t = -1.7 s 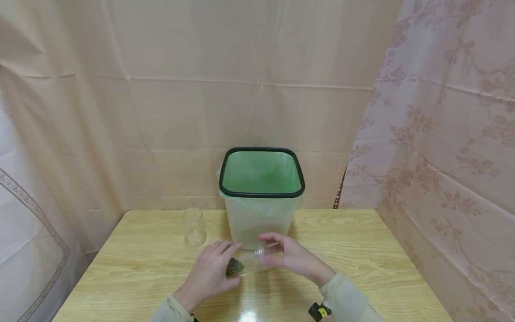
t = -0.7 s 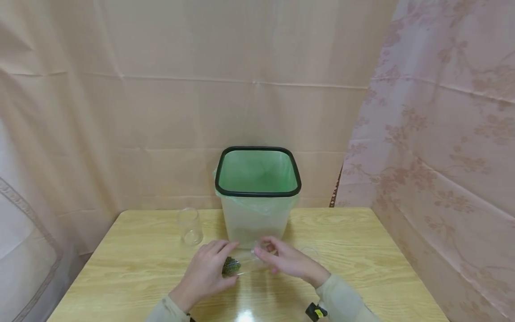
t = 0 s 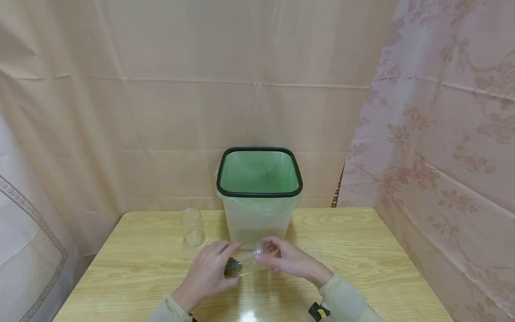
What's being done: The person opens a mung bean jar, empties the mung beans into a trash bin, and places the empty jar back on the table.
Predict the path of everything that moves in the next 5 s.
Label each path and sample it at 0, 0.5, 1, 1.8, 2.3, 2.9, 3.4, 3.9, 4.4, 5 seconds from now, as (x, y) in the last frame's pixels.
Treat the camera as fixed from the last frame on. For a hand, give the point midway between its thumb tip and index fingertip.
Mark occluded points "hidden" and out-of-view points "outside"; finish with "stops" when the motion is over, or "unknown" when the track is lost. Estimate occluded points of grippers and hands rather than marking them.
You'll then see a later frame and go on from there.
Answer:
clear round jar lid: (262, 254) (262, 253) (263, 252) (264, 252) (264, 255) (267, 252) (268, 252) (271, 256) (272, 259) (271, 265)
right hand: (259, 249) (259, 250) (259, 251) (259, 249) (259, 252) (264, 250) (264, 251) (267, 254) (267, 258) (266, 263)

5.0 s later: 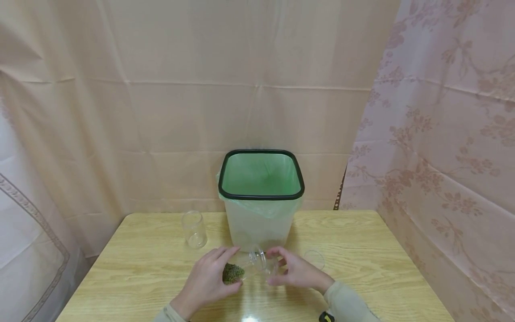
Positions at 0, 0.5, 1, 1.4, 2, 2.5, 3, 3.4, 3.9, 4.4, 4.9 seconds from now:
clear plastic mung bean jar: (241, 266) (241, 266) (241, 266) (240, 266) (241, 266) (241, 266) (240, 266) (239, 267) (239, 264) (238, 260) (237, 255)
clear round jar lid: (273, 267) (273, 273) (273, 274) (272, 274) (271, 278) stops
left hand: (242, 265) (242, 265) (242, 264) (241, 264) (242, 265) (242, 265) (241, 265) (241, 265) (240, 261) (239, 259) (238, 254)
right hand: (268, 265) (267, 271) (267, 272) (266, 273) (272, 279) (273, 279) (272, 279) (270, 272) (272, 261) (278, 250) (281, 239)

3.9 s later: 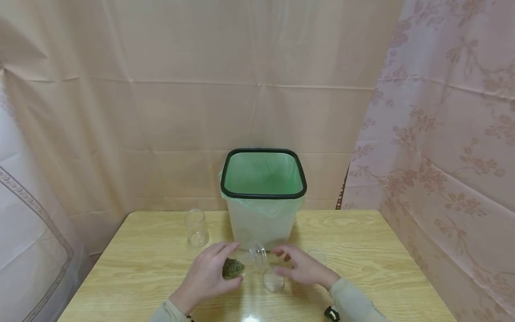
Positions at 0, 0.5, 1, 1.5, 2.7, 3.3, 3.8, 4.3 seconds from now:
clear plastic mung bean jar: (241, 263) (240, 259) (239, 253) (239, 249) (236, 224) (235, 213) (235, 203) (234, 197)
left hand: (242, 260) (241, 257) (240, 253) (240, 247) (236, 222) (234, 212) (234, 203) (233, 197)
right hand: (274, 260) (280, 249) (283, 238) (289, 231) (310, 190) (308, 179) (301, 171) (299, 167)

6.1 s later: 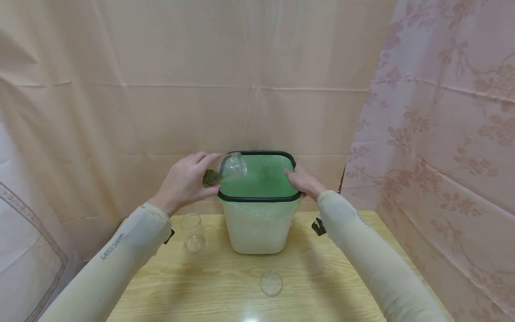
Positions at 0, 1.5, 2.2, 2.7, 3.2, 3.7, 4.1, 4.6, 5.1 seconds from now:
right hand: (286, 170) (294, 181) stops

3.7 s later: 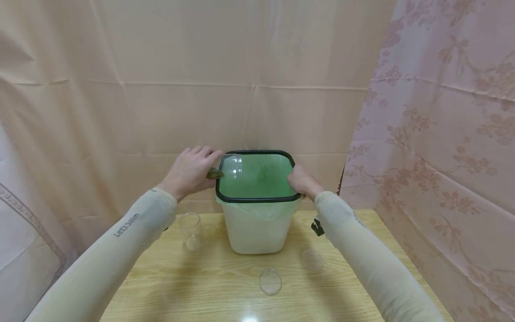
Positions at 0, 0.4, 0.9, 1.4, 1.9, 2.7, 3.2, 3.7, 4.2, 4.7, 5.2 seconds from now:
clear plastic mung bean jar: (218, 166) (218, 166) (219, 167) (221, 167) (221, 167) (223, 167) (225, 167) (227, 168) stops
left hand: (222, 169) (222, 169) (222, 169) (224, 170) (224, 171) (224, 169) (224, 168) (224, 163) (223, 164) (225, 161) (230, 161)

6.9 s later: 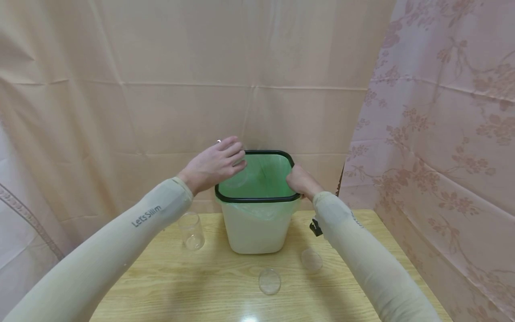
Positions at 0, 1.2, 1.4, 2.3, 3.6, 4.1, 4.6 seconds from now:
clear plastic mung bean jar: (232, 166) (232, 167) (231, 167) (216, 161) (203, 165) (199, 169) (196, 180)
left hand: (235, 161) (236, 160) (233, 160) (216, 150) (202, 166) (197, 172) (195, 182)

